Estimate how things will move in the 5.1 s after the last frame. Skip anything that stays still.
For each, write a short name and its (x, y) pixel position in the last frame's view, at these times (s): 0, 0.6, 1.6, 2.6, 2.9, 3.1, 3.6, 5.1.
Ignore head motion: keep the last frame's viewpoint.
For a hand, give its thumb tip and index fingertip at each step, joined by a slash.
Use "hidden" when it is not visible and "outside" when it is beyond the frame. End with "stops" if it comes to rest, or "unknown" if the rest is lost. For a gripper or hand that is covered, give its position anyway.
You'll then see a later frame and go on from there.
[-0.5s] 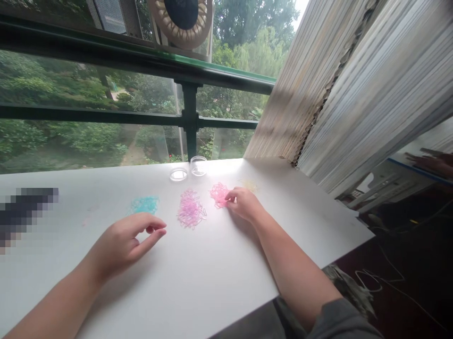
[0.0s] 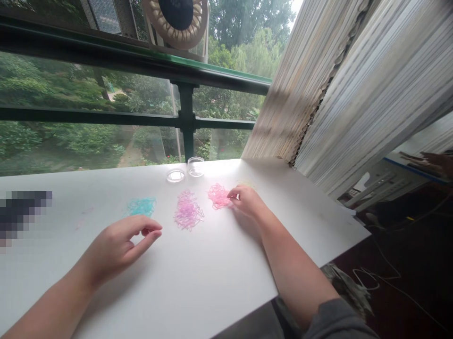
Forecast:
small pale pink rubber band: hidden hidden hidden (184, 239) (161, 224) (152, 217) (66, 209) hidden
left hand: (155, 237)/(157, 234) (161, 233)/(163, 236) (203, 256)/(207, 247) (179, 243)/(184, 243) (157, 227)/(159, 232) (145, 219)/(148, 223) (44, 219)/(56, 210) (91, 222)/(93, 226)
right hand: (234, 200)/(227, 200) (212, 205)/(207, 206) (201, 210)/(199, 210) (214, 226)/(204, 230) (226, 208)/(214, 210) (227, 207)/(217, 210) (223, 212)/(217, 217) (218, 217)/(212, 223)

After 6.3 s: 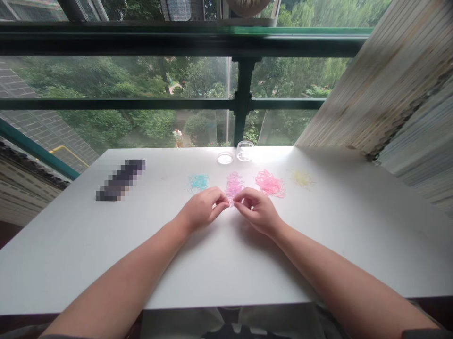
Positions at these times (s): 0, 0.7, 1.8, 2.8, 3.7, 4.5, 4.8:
small pink rubber band: hidden (236, 205) (234, 207) (236, 206) (253, 195) (268, 192) (264, 193)
small pale pink rubber band: hidden hidden (228, 208) (223, 205) (220, 202) (212, 196) (211, 196)
left hand: (227, 204)/(224, 207) (227, 209)/(227, 205) (225, 208)/(225, 211) (221, 206)/(220, 208) (217, 203)/(217, 205) (208, 197)/(207, 199) (208, 197)/(208, 198)
right hand: (237, 205)/(236, 204) (239, 206)/(238, 207) (238, 207)/(238, 210) (240, 209)/(239, 208) (259, 197)/(254, 199) (271, 193)/(272, 195) (267, 195)/(269, 198)

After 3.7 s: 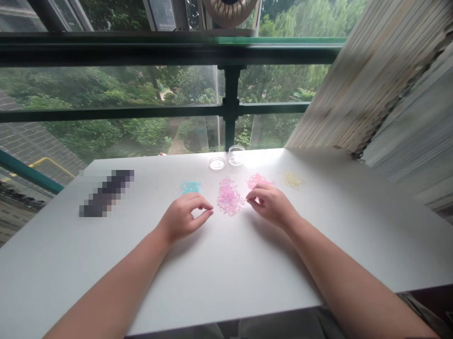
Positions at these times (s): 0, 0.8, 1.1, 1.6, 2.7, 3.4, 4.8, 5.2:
small pink rubber band: (246, 200) (261, 196) (257, 198) hidden hidden hidden hidden hidden
small pale pink rubber band: (213, 210) (204, 204) (204, 204) (202, 202) (168, 184) (156, 187) hidden hidden
left hand: (210, 211)/(210, 213) (200, 206)/(200, 207) (200, 206)/(200, 207) (198, 204)/(198, 205) (163, 185)/(164, 185) (155, 190)/(157, 188) (225, 217)/(220, 216) (226, 216)/(222, 216)
right hand: (252, 202)/(247, 204) (264, 197)/(265, 198) (260, 199)/(262, 201) (274, 185)/(273, 188) (284, 174)/(277, 175) (258, 197)/(254, 198) (231, 220)/(227, 218) (232, 221)/(229, 218)

